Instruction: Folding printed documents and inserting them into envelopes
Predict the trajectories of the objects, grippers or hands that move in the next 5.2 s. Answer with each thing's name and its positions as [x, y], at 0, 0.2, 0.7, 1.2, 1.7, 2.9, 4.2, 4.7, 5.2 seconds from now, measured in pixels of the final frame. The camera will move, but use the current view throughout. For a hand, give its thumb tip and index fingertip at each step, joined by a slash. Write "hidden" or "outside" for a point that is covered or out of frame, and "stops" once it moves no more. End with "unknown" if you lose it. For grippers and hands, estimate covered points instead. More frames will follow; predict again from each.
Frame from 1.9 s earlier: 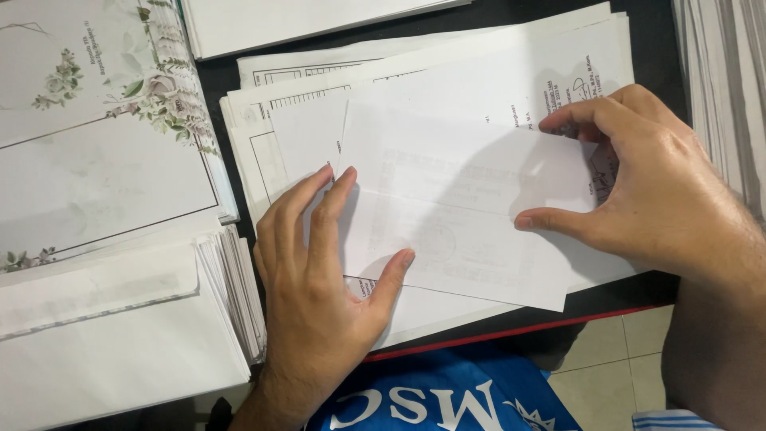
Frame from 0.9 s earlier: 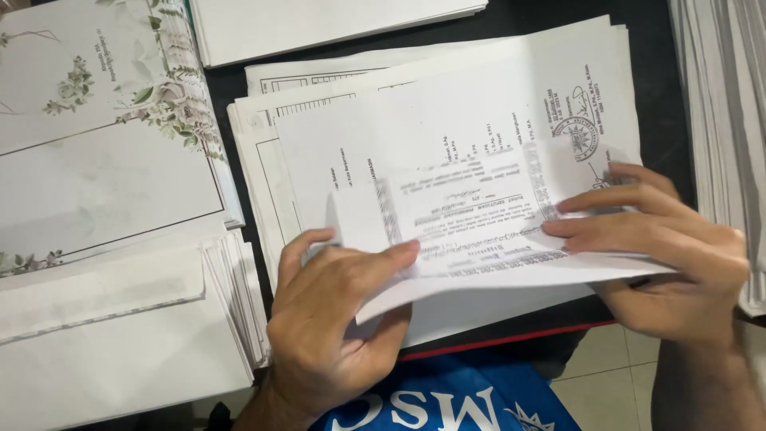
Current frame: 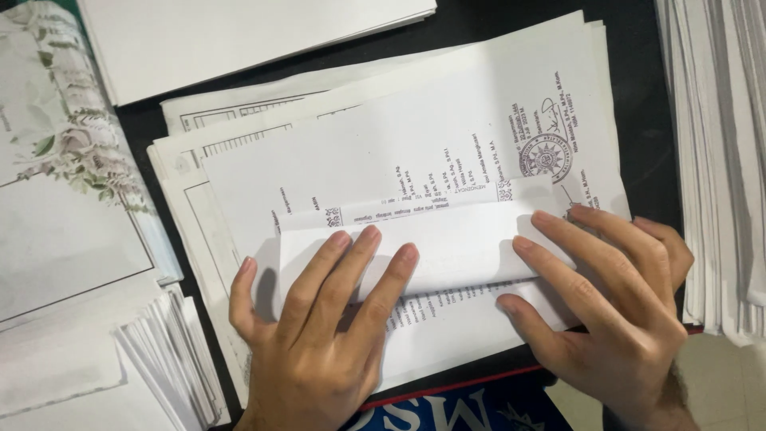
folded white printed letter: [413, 249] [417, 241] [416, 238] [415, 235] [415, 230] [422, 231] [410, 238] [418, 239] [418, 238]
left hand: [387, 282]/[410, 252] [398, 291]/[410, 247] [398, 291]/[394, 240] [397, 293]/[395, 236] [396, 289]/[392, 237] [402, 292]/[389, 228] [389, 290]/[382, 228] [392, 294]/[369, 233] [384, 294]/[366, 233]
right hand: [502, 294]/[524, 247] [507, 277]/[518, 239] [506, 266]/[510, 221] [503, 262]/[509, 216] [499, 263]/[515, 206] [480, 281]/[500, 210] [478, 279]/[498, 209] [485, 275]/[507, 215] [485, 270]/[505, 217]

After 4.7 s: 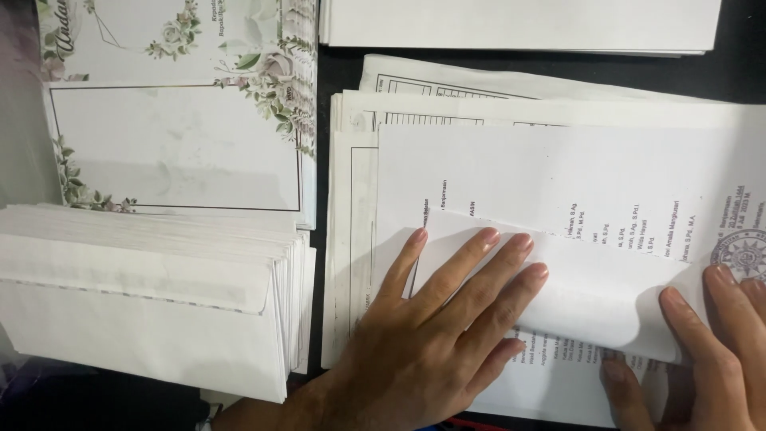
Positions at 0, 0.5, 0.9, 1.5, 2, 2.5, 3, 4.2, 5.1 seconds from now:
right hand: [615, 349]/[674, 302] [618, 345]/[673, 304] [617, 347]/[675, 304] [619, 345]/[680, 305] [620, 353]/[678, 303] [633, 362]/[691, 302] [635, 361]/[689, 300] [631, 355]/[690, 299] [618, 358]/[684, 304]

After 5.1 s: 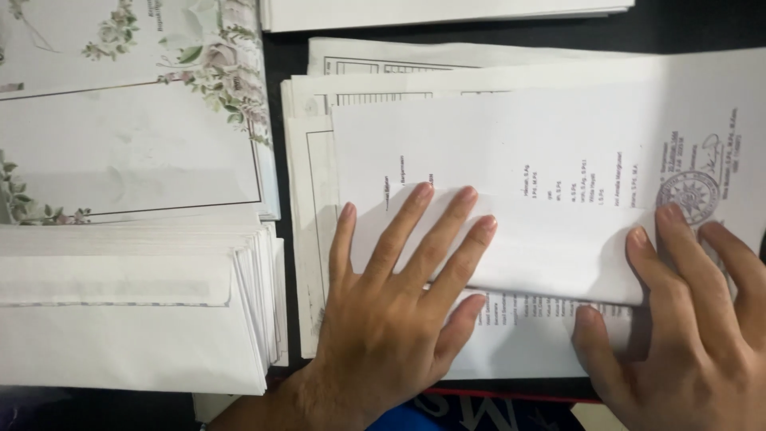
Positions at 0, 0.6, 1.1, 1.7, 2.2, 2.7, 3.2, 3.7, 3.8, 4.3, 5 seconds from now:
folded white printed letter: [529, 248] [521, 253] [521, 253] [519, 254] [516, 253] [513, 255] [520, 250] [518, 247] [512, 246] [524, 247] [537, 262]
left hand: [482, 292]/[490, 220] [468, 281]/[494, 223] [454, 292]/[485, 227] [427, 280]/[444, 222] [374, 282]/[421, 219] [384, 280]/[419, 221] [372, 284]/[422, 218] [366, 279]/[424, 219] [368, 277]/[425, 218] [382, 275]/[430, 218] [448, 292]/[458, 230]
right hand: [586, 305]/[639, 245] [501, 343]/[559, 232] [497, 303]/[563, 242] [456, 283]/[569, 251] [441, 281]/[585, 251] [418, 278]/[588, 218] [477, 286]/[587, 252] [555, 286]/[594, 227] [589, 286]/[606, 229] [645, 299]/[660, 229] [648, 264]/[666, 232]

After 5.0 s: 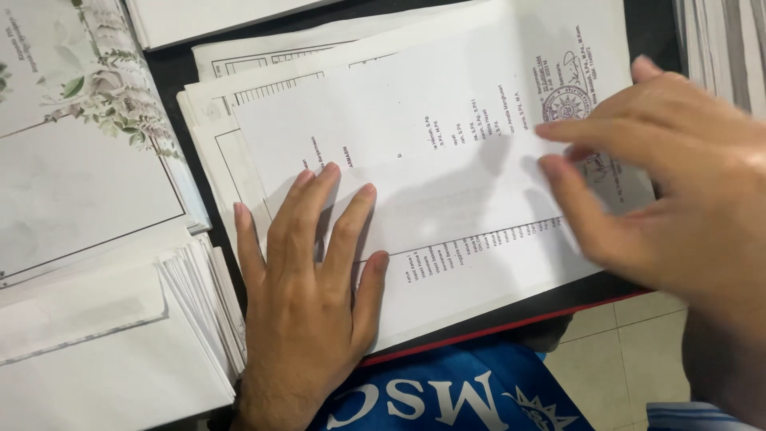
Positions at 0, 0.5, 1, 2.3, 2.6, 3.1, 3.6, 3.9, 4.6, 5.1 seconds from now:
folded white printed letter: [445, 198] [451, 201] [437, 197] [460, 209] [462, 202] [450, 216] [456, 204] [465, 202] [531, 202] [566, 233]
white envelope with blue-patterned seal strip: [209, 14] [209, 14] [209, 14] [209, 14] [209, 14] [209, 14] outside hidden [347, 313] [406, 346]
left hand: [379, 250]/[369, 189] [366, 248]/[382, 193] [370, 248]/[381, 180] [358, 264]/[351, 183] [370, 305]/[345, 204] [309, 153]/[355, 7] [232, 59]/outside outside [349, 213]/[411, 73] [394, 242]/[411, 115]
right hand: [535, 172]/[540, 141] [438, 257]/[396, 191] [531, 205]/[522, 120] [556, 222]/[546, 133] [559, 222]/[546, 135] [533, 233]/[522, 149] [491, 252]/[513, 157] [507, 216]/[522, 143] [470, 249]/[533, 162] [516, 256]/[543, 94]

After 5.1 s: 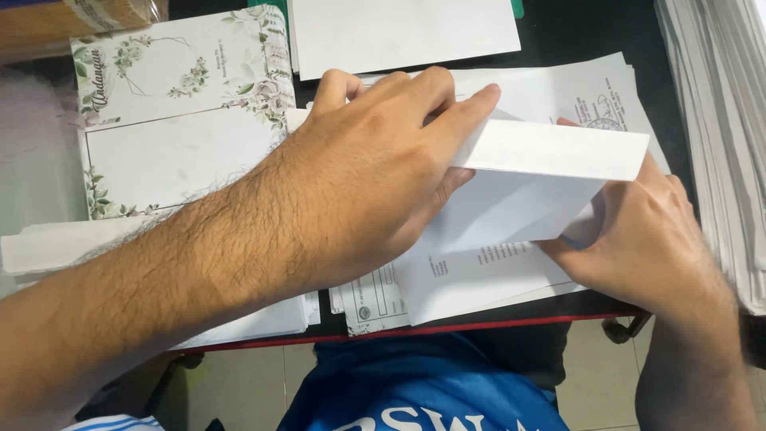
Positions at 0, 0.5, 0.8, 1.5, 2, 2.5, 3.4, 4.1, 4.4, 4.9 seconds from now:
folded white printed letter: [583, 224] [582, 136] [658, 134] [547, 165] [534, 170] [644, 121] [543, 204] [500, 203] [490, 203] [471, 189]
white envelope with blue-patterned seal strip: [485, 180] [469, 194] [468, 238] [484, 231] [479, 248] [475, 250] [455, 249] [453, 238] stops
left hand: [461, 179]/[485, 93] [384, 155]/[432, 154] [413, 186]/[484, 174] [525, 260]/[526, 218] [525, 247]/[511, 224] [494, 237]/[529, 248] [523, 267]/[504, 261] [522, 260]/[504, 254] [519, 256]/[501, 252] [526, 255]/[515, 250]
right hand: [542, 244]/[566, 119] [636, 194]/[618, 141] [666, 176]/[649, 156] [570, 221]/[543, 186] [565, 228]/[538, 198] [647, 165]/[651, 124] [567, 218]/[558, 162] [532, 227]/[528, 191] [526, 227]/[520, 190] [520, 242]/[504, 204]

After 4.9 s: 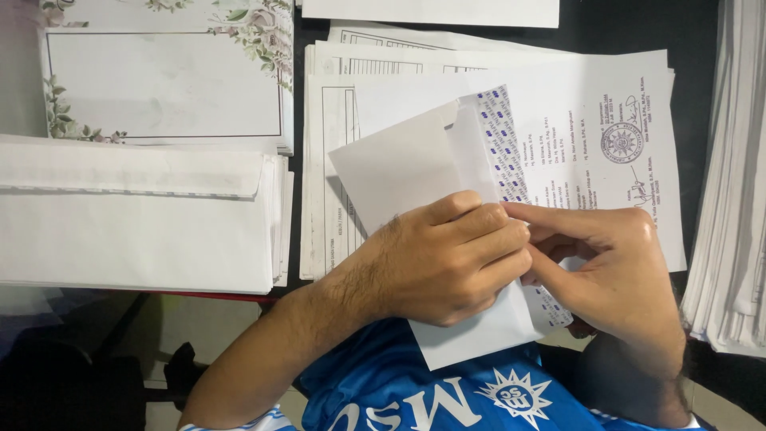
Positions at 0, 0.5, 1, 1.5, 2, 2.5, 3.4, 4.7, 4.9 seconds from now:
white envelope with blue-patterned seal strip: [440, 233] [445, 236] [446, 221] [455, 203] [449, 215] [453, 204] [447, 161] [62, 232] [53, 234]
left hand: [512, 265]/[502, 257] [520, 270]/[509, 266] [512, 257]/[504, 253] [521, 247]/[503, 214] [493, 207]/[504, 179] [478, 192]/[473, 153] [366, 223]/[325, 185] [105, 307]/outside [97, 300]/outside
right hand: [510, 248]/[504, 206] [506, 265]/[508, 267] [530, 240]/[531, 192] [565, 284]/[539, 171] [525, 279]/[523, 171] [525, 252]/[530, 170] [588, 253]/[607, 177] [178, 177]/[143, 167] [137, 249]/[107, 174]

